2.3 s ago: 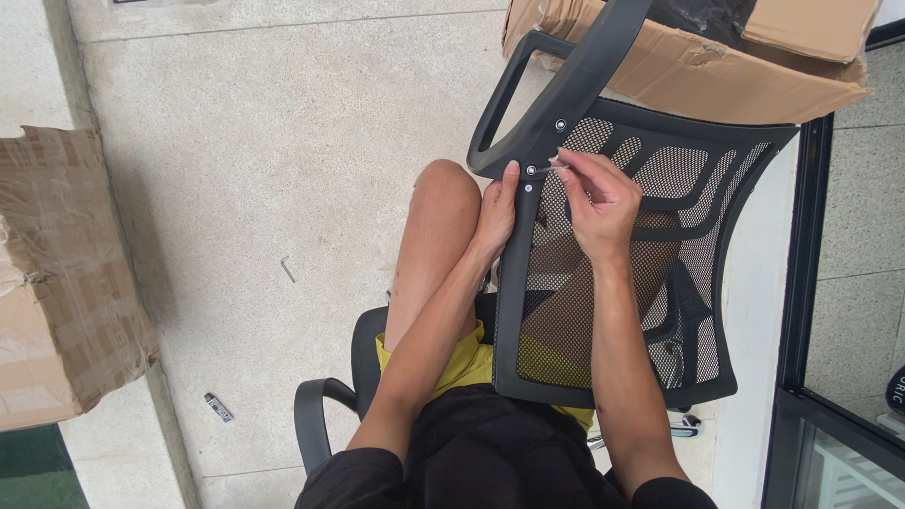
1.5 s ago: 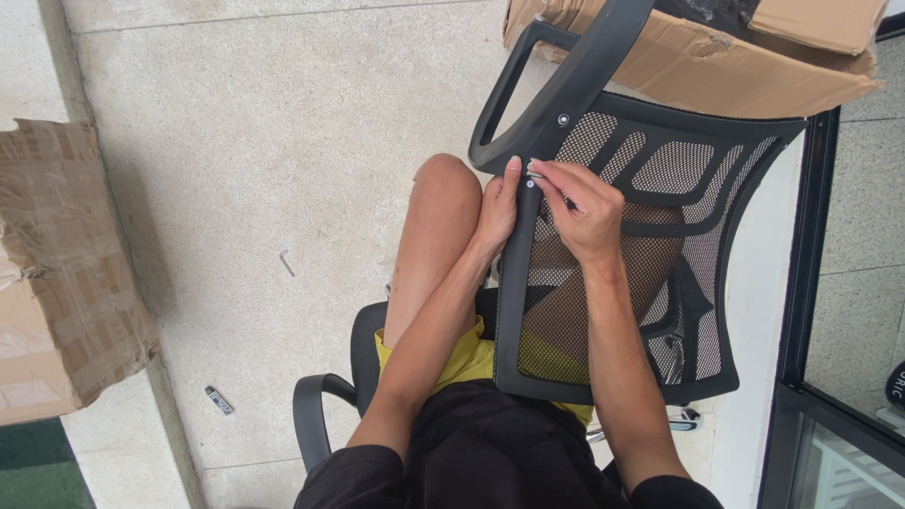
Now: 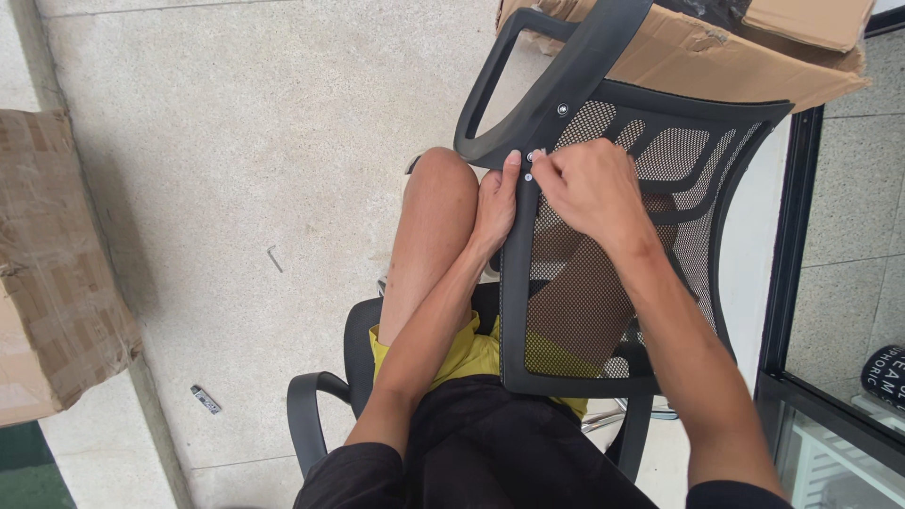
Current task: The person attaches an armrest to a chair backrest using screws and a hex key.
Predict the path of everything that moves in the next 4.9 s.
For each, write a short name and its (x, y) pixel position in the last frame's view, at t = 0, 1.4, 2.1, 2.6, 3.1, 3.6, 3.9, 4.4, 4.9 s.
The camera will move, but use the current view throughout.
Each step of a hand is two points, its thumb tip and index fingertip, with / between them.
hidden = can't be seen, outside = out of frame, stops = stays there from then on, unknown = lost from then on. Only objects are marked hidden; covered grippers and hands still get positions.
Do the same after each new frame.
black mesh chair backrest with armrest: (625, 238) (627, 238) (626, 246) (617, 237) (597, 179) (594, 182) (601, 186) (592, 187) (617, 199)
silver hex key: (537, 157) (535, 169) (545, 165) (546, 162) (548, 124) (521, 151) (532, 157) (522, 151) (543, 139)
left hand: (512, 153)/(519, 190) (510, 158)/(519, 191) (505, 150)/(516, 188) (501, 132)/(513, 174) (489, 63)/(479, 94) (459, 82)/(472, 122) (465, 78)/(481, 119) (463, 89)/(477, 128) (500, 100)/(493, 136)
right hand: (536, 155)/(553, 196) (533, 172)/(531, 217) (548, 156)/(560, 180) (546, 163)/(550, 153) (555, 131)/(563, 173) (530, 161)/(543, 141) (530, 170)/(535, 152) (511, 164)/(528, 134) (529, 149)/(550, 149)

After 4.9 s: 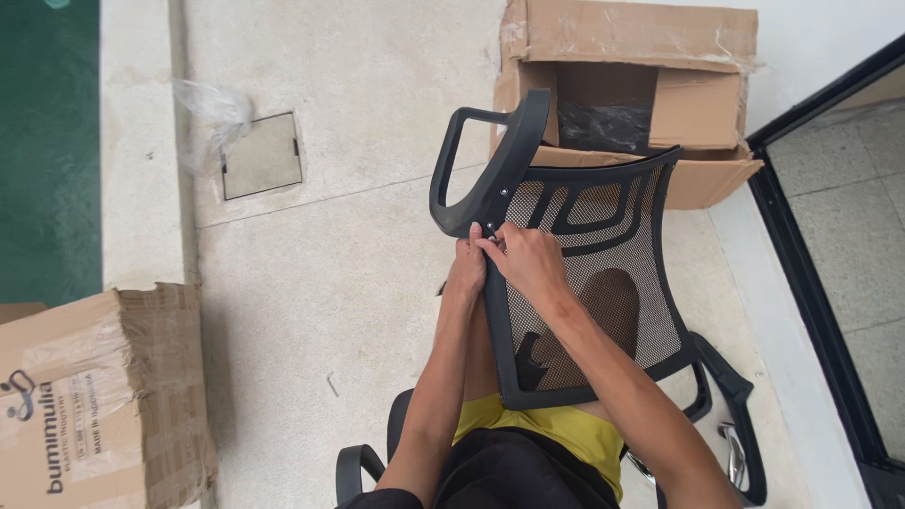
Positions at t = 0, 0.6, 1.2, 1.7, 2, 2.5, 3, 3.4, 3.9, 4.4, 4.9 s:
silver hex key: (495, 236) (500, 254) (490, 256) (497, 245) (500, 243) (498, 242) (503, 248) (495, 249) (498, 243) (496, 235) (497, 233)
left hand: (478, 224)/(483, 250) (477, 239)/(485, 264) (471, 236)/(472, 249) (475, 234)/(487, 254) (478, 235)/(490, 263) stops
right hand: (486, 243)/(503, 241) (504, 249)/(499, 278) (497, 256)/(490, 278) (499, 252)/(520, 264) (505, 248)/(514, 276) (501, 251)/(525, 274) (501, 252)/(520, 275) (496, 247)/(508, 279) (496, 252)/(511, 246) (496, 235)/(510, 262) (501, 231)/(505, 265)

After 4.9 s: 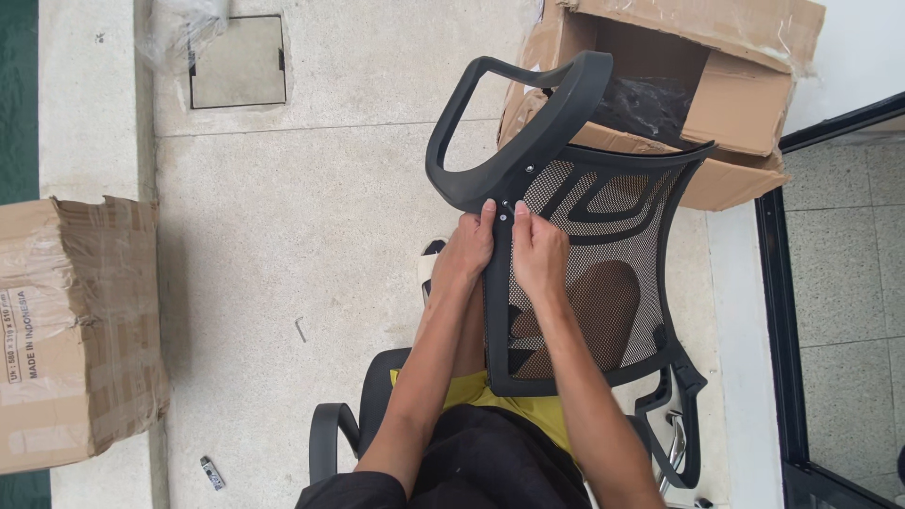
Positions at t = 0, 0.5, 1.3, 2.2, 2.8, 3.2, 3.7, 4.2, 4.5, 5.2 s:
black mesh chair backrest with armrest: (585, 264) (581, 264) (580, 260) (578, 258) (566, 290) (559, 290) (558, 283) (561, 274) (568, 278) (532, 308)
silver hex key: (513, 208) (524, 215) (519, 213) (522, 205) (511, 199) (494, 204) (500, 192) (594, 164) (696, 247) (654, 279)
left hand: (489, 197)/(493, 243) (493, 198)/(494, 244) (495, 195)/(493, 243) (495, 187)/(495, 235) (480, 205)/(479, 226) (468, 211)/(475, 227) (474, 199)/(479, 227) (489, 189)/(486, 210) (494, 187)/(490, 208) (436, 220)/(435, 240)
right hand: (519, 207)/(516, 244) (534, 219)/(541, 205) (516, 219)/(527, 235) (536, 216)/(516, 213) (513, 214)/(516, 212) (496, 215)/(499, 210) (504, 197)/(493, 194) (603, 184)/(609, 149) (688, 255)/(694, 245) (649, 292)/(652, 282)

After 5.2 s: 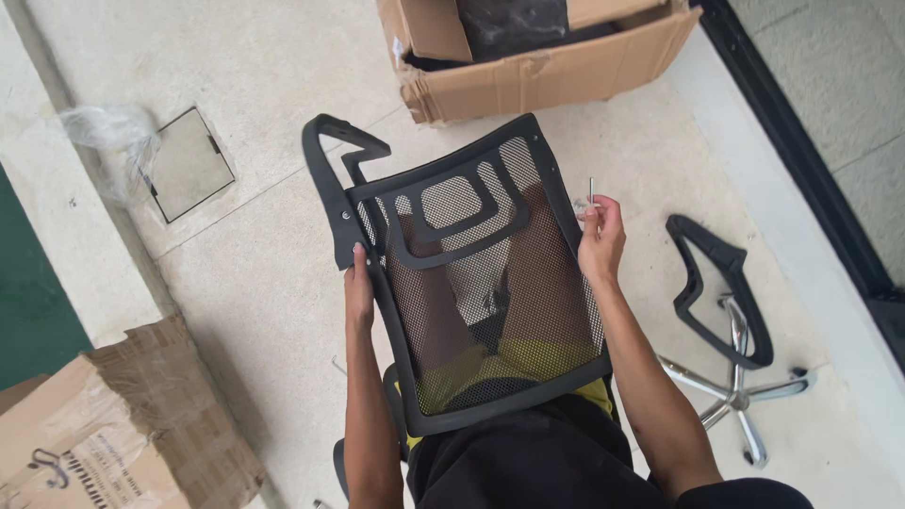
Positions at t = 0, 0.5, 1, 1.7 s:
silver hex key: (591, 194) (578, 196) (568, 195) (532, 209)
left hand: (356, 240)/(375, 253) (341, 236)/(338, 223) (348, 240)/(341, 241) (344, 243)/(379, 239)
right hand: (592, 208)/(591, 197) (581, 211)/(580, 201) (574, 207)/(572, 200) (533, 215)/(533, 211)

